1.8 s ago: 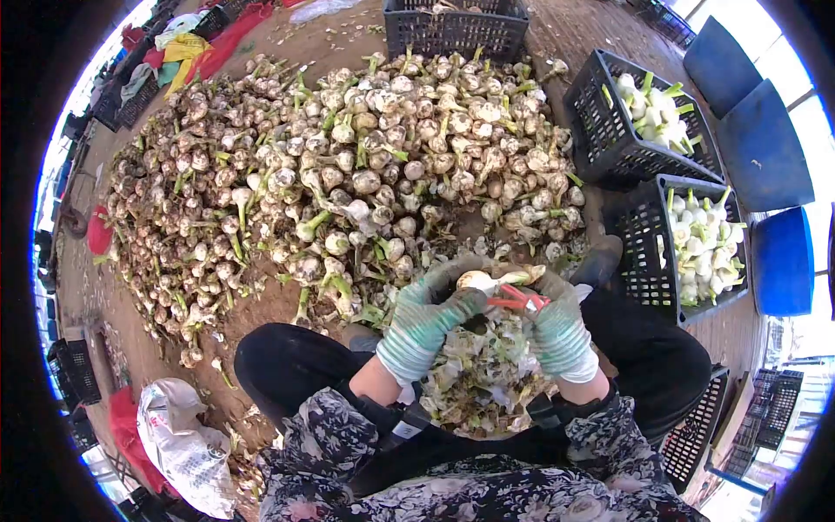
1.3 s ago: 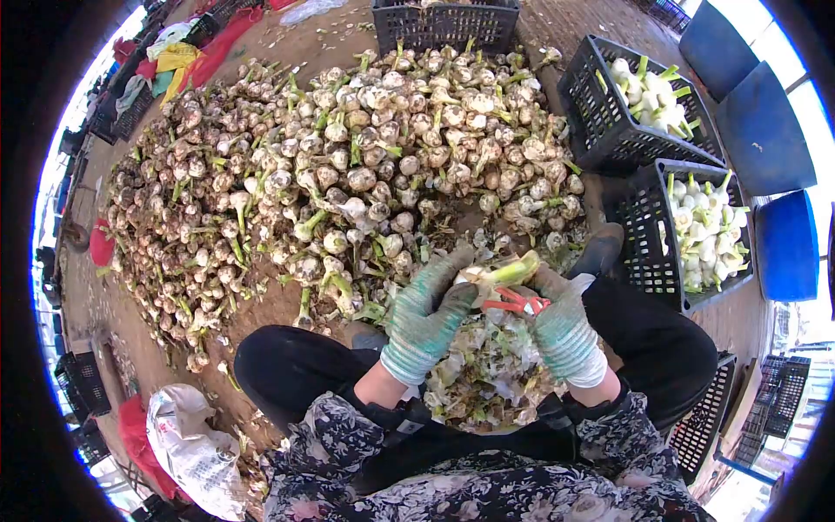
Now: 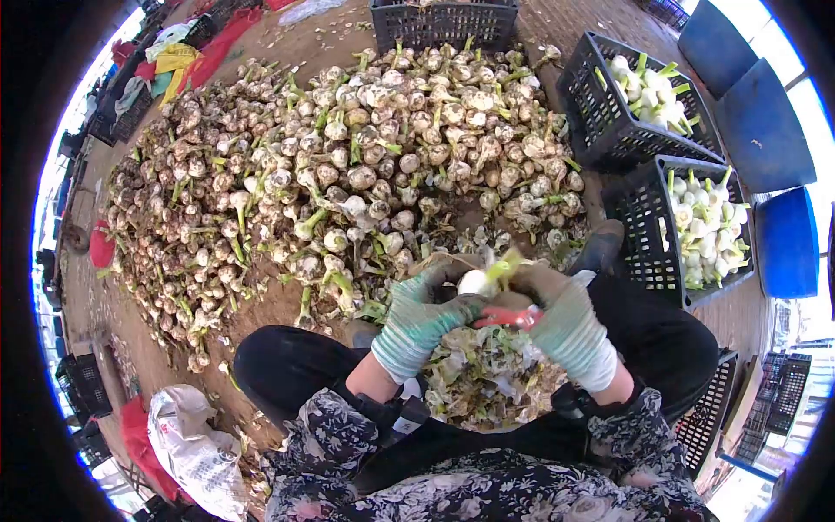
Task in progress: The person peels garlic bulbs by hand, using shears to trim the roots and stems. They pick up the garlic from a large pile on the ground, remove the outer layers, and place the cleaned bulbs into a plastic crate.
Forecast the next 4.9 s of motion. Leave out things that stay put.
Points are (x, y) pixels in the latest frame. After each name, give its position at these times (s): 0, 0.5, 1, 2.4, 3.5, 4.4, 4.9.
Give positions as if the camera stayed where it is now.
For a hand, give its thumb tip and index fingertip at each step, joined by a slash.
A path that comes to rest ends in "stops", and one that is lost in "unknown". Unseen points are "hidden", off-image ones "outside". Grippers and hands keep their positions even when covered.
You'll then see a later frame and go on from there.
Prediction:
red-handled shears: (510, 317) (528, 311) (515, 319) (511, 303) (489, 316) (479, 330) (512, 285)
garlic bulb with long green stem: (478, 283) (480, 279) (486, 284) (439, 287) (445, 309) (454, 289) (443, 280)
left hand: (476, 304)/(474, 270) (481, 296)/(478, 260) (487, 300)/(481, 264) (433, 271)/(449, 245) (453, 291)/(459, 255) (446, 272)/(441, 238) (431, 265)/(433, 234)
right hand: (516, 308)/(514, 273) (523, 292)/(518, 266) (515, 311)/(517, 283) (507, 313)/(508, 291) (474, 319)/(468, 293) (482, 320)/(483, 294) (502, 294)/(498, 274)

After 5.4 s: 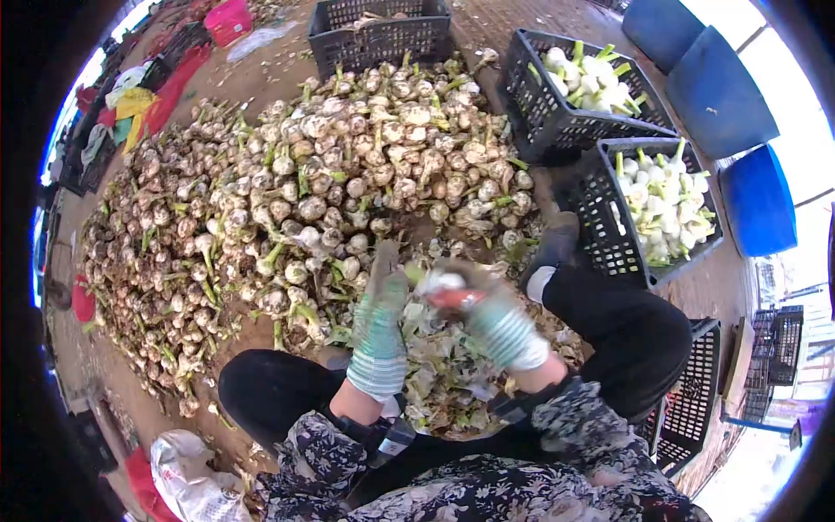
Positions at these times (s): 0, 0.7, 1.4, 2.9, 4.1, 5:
red-handled shears: (453, 299) (444, 252) (435, 260) (426, 288) (440, 311) (418, 302)
garlic bulb with short green stem: hidden hidden (338, 267) (370, 284) (399, 305) (373, 310)
left hand: (395, 281)/(393, 247) (365, 275)/(363, 262) (346, 277)/(336, 253) (370, 294)/(357, 259) (412, 329)/(400, 278) (355, 286)/(368, 258)
right hand: (451, 288)/(447, 263) (439, 248)/(445, 235) (410, 262)/(407, 232) (411, 293)/(410, 261) (433, 300)/(427, 295) (407, 307)/(403, 283)

